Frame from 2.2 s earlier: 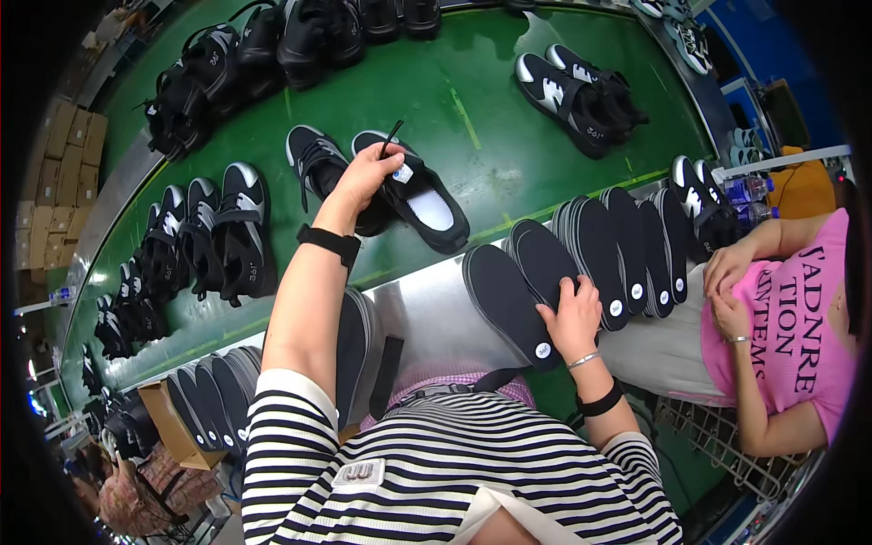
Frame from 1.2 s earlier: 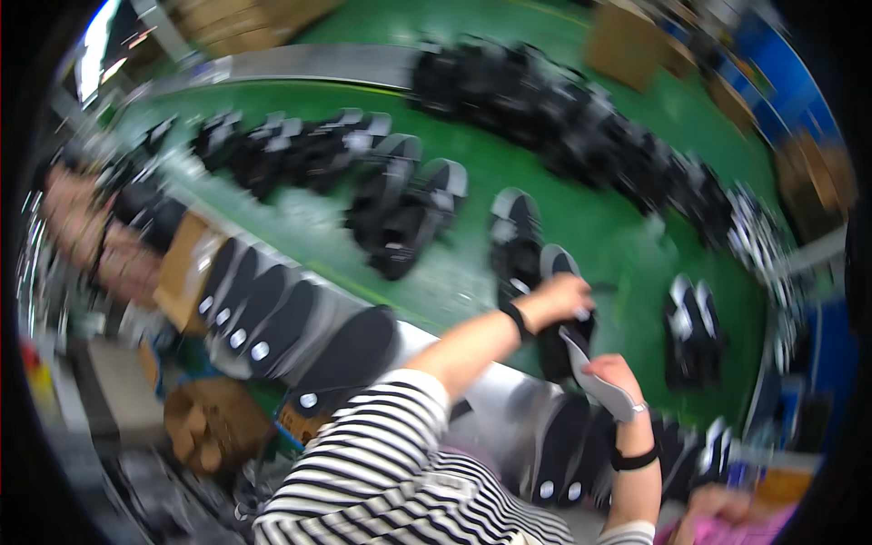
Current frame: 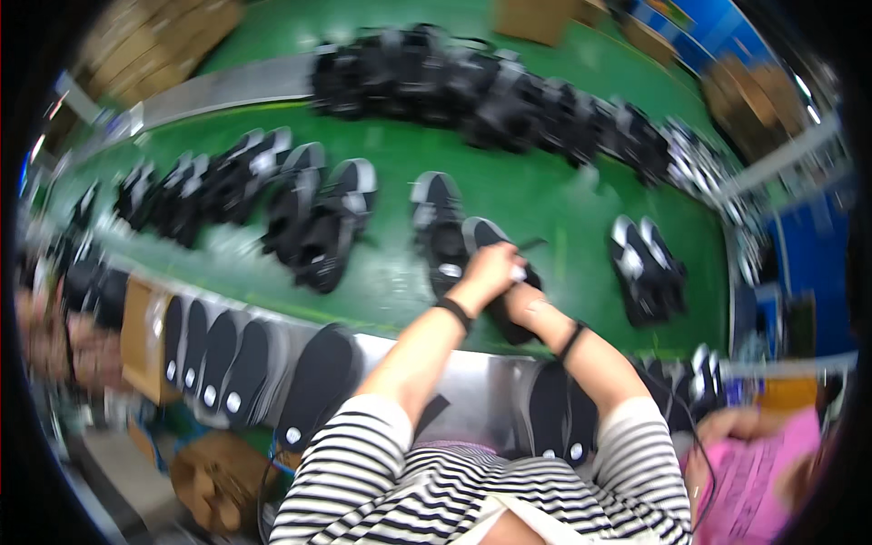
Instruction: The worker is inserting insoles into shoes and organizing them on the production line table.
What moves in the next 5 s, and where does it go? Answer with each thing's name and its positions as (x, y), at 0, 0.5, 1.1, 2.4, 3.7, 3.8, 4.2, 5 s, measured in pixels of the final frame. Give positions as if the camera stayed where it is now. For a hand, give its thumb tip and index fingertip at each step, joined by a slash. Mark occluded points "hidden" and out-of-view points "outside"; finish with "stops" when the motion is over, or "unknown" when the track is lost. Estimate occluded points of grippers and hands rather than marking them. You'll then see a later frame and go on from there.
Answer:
black and grey sneaker: (501, 279) (513, 286) (470, 224) stops
black and grey sneaker: (632, 270) (632, 270) (636, 280) (506, 279) (517, 275) (514, 276) (529, 281) (524, 280)
black and grey sneaker: (664, 266) (664, 266) (666, 272) (557, 274) stops
black insole: (515, 293) (523, 305) (514, 269) hidden hidden hidden hidden hidden
black insole: (549, 409) (549, 409) (549, 409) (550, 403) (517, 292) (511, 292) (526, 296) (513, 298)
left hand: (521, 261)/(514, 256) (523, 263)/(516, 259) (506, 246)/(502, 232) (518, 284)/(517, 265) (516, 259)/(518, 257) (514, 261)/(517, 257) (510, 259)/(516, 256) (512, 263)/(513, 263)
right hand: (505, 306)/(502, 302) (524, 344)/(523, 338) (669, 303)/(671, 302) (529, 428)/(555, 417) (514, 300)/(512, 299) (509, 296)/(507, 293) (525, 326)/(524, 321) (500, 314)/(502, 311)

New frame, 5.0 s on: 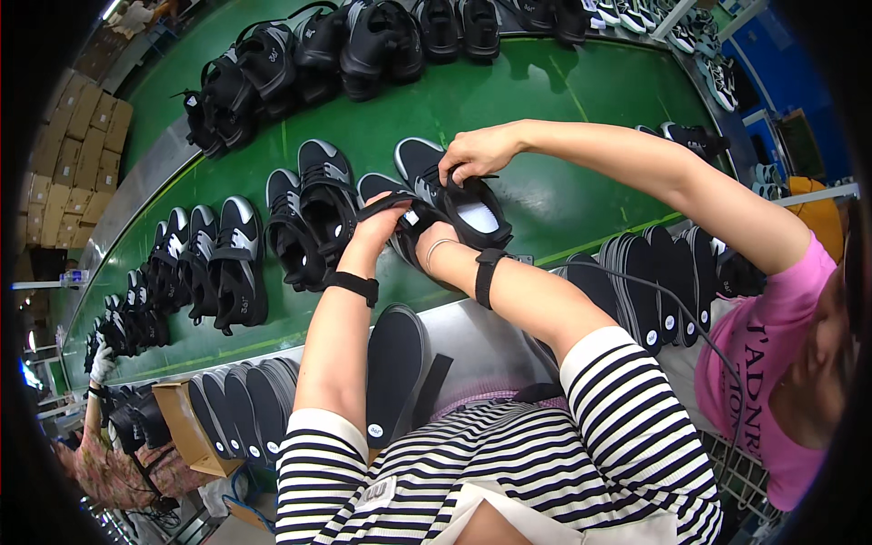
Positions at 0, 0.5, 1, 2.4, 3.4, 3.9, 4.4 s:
black and grey sneaker: (454, 193) (454, 193) (457, 202) (460, 219) (452, 207) (452, 209) (438, 214)
black insole: (584, 318) (584, 318) (584, 318) (605, 293) (483, 213) (480, 211) hidden
left hand: (409, 204)/(410, 203) (396, 203)/(398, 202) (410, 169)/(393, 150) (450, 198)/(441, 183) (460, 195)/(457, 198) (455, 194)/(450, 195) (441, 197)/(436, 196)
right hand: (428, 259)/(433, 253) (434, 290)/(439, 278) (501, 203)/(498, 210) (592, 331)/(613, 313) (484, 236)/(483, 229) (477, 235)/(476, 231) (456, 227)/(457, 229)

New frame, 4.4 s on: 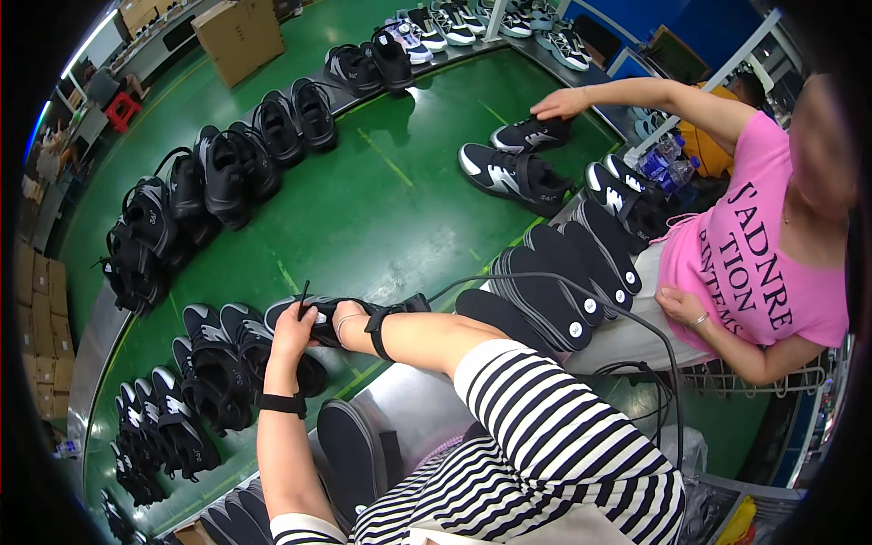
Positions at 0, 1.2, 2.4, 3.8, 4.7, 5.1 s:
black and grey sneaker: (324, 322) (284, 311) (272, 325) stops
black and grey sneaker: (514, 178) (514, 178) (514, 178) (381, 312) (359, 314) (354, 315)
left hand: (315, 309)/(314, 308) (259, 300)/(253, 283) (359, 353)/(347, 337) (388, 231)/(392, 232) (350, 284)/(355, 286) (347, 289)/(354, 287)
right hand: (349, 325)/(353, 325) (365, 371)/(353, 354) (523, 241)/(522, 240) (444, 303)/(432, 292) (427, 325)/(415, 317) (371, 305)/(364, 298)

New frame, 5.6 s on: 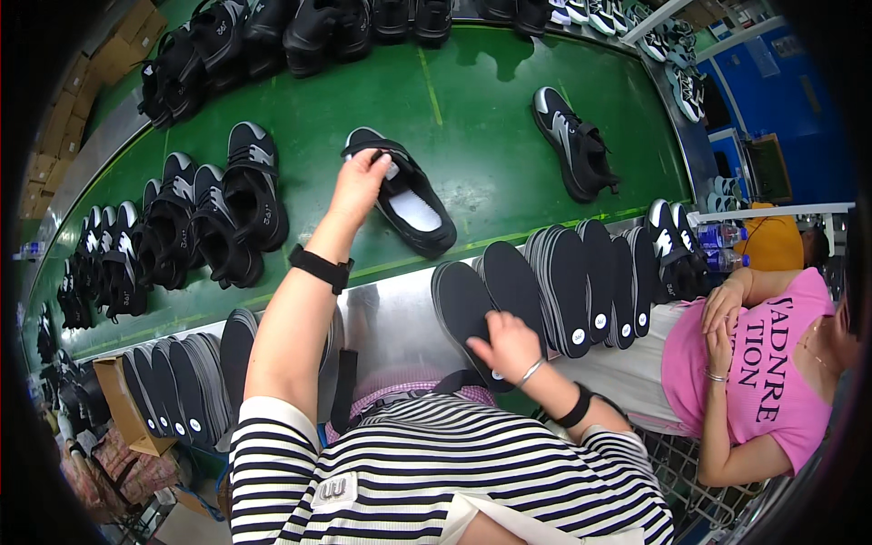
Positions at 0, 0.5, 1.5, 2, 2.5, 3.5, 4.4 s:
black and grey sneaker: (401, 193) (405, 193) (379, 192) (368, 197) (357, 212) (395, 203) (392, 202)
black and grey sneaker: (574, 143) (574, 143) (574, 143) (574, 143) (574, 143) (574, 143) (527, 153)
black insole: (469, 316) (470, 315) (401, 209) hidden hidden (410, 224) (405, 226)
left hand: (388, 157)/(394, 154) (397, 157)/(402, 159) (369, 171)/(377, 171) (366, 171)/(371, 166) (359, 182)/(361, 174) (392, 175)/(396, 166) (372, 185)/(384, 159)
right hand: (476, 336)/(492, 316) (475, 360)/(494, 322) (409, 245)/(415, 234) (372, 220)/(366, 209) (382, 250)/(383, 247) (438, 262)/(433, 256) (539, 186)/(535, 175)

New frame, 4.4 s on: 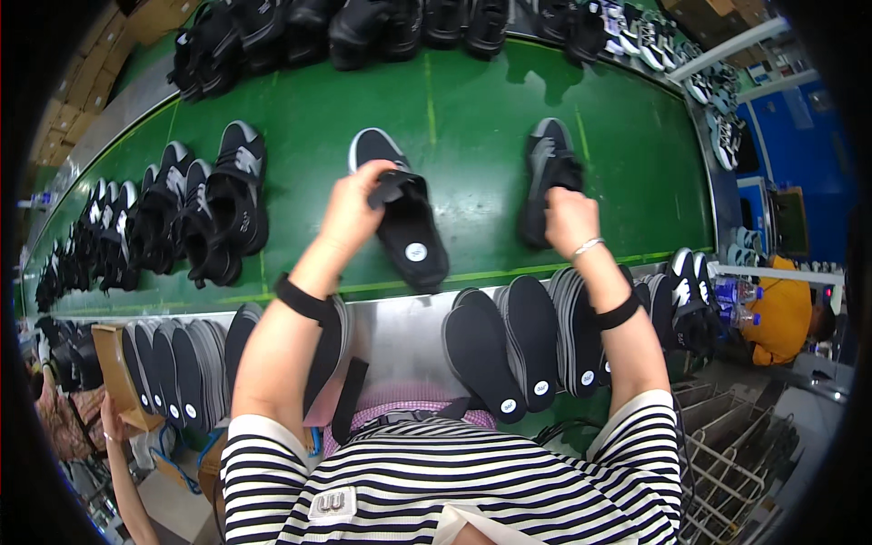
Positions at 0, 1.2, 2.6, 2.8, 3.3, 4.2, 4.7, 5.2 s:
black and grey sneaker: (401, 211) (342, 191) (342, 191) (342, 191) (342, 191) (342, 191) (339, 200) (370, 195)
black and grey sneaker: (550, 181) (441, 208) (420, 206) (417, 210) (418, 209) (424, 218) (443, 191) (417, 189)
black insole: (410, 241) (347, 209) (347, 209) (347, 209) (347, 209) (347, 209) (346, 223) hidden
black insole: (531, 341) (531, 341) (457, 259) (444, 238) (445, 236) (446, 232) hidden hidden
left hand: (377, 196)/(394, 170) (429, 199)/(435, 163) (427, 183)/(422, 190) (423, 182)/(414, 188) (429, 185)/(420, 189) (429, 184)/(419, 188) (329, 210)/(293, 179) (363, 181)/(350, 182)
right hand: (558, 218)/(556, 206) (464, 166)/(466, 183) (443, 235)/(441, 232) (456, 261)/(462, 236) (443, 231)/(444, 231) (470, 266)/(469, 263) (466, 231)/(465, 231) (372, 219)/(372, 216)

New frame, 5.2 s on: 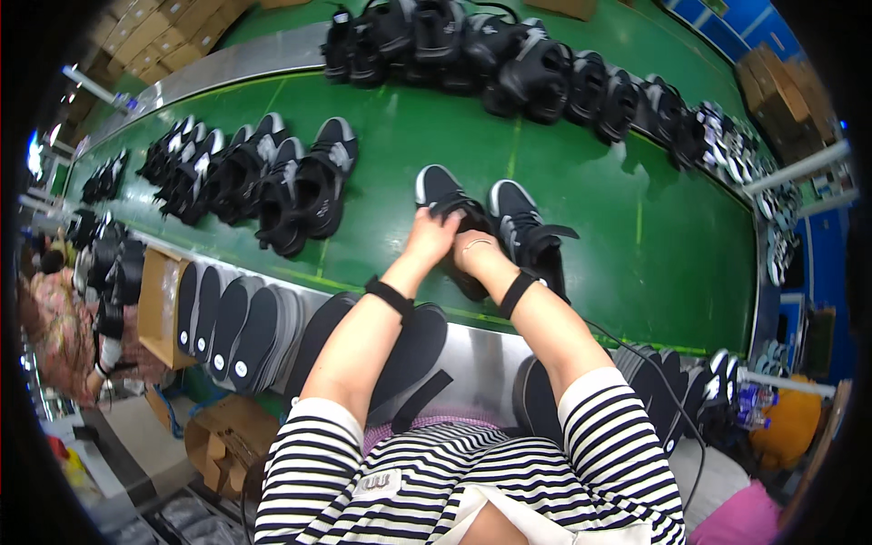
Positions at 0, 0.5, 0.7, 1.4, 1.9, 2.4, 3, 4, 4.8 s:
black and grey sneaker: (455, 229) (461, 227) (459, 230) (475, 232) (464, 225) (462, 229) (458, 232) (510, 221) (510, 221)
black and grey sneaker: (529, 243) (529, 243) (529, 243) (529, 243) (529, 243) (529, 243) (514, 244) (552, 246) (552, 246)
black insole: hidden hidden hidden hidden (468, 251) (464, 254) (463, 252) (507, 234) (507, 234)
black insole: hidden hidden hidden (525, 265) (525, 265) (525, 265) (519, 268) (551, 264) (551, 264)
black insole: (409, 354) (409, 354) (409, 354) (409, 354) (409, 354) (409, 354) (409, 354) (409, 354) (416, 374)
stack of black insoles: (324, 341) (324, 341) (324, 341) (324, 341) (324, 341) (324, 341) (324, 341) (324, 341) (356, 356)
left hand: (461, 214)/(447, 212) (461, 210)/(458, 211) (452, 210)/(456, 212) (466, 242)/(470, 231) (457, 215)/(451, 214) (446, 206)/(450, 210) (446, 201)/(448, 200) (488, 246)/(486, 223) (357, 355)/(322, 337)
right hand: (457, 252)/(456, 249) (458, 252)/(459, 249) (454, 253)/(456, 250) (529, 268)/(518, 260) (481, 303)/(469, 279) (479, 307)/(465, 278) (525, 241)/(525, 221) (591, 275)/(596, 257) (423, 359)/(423, 361)

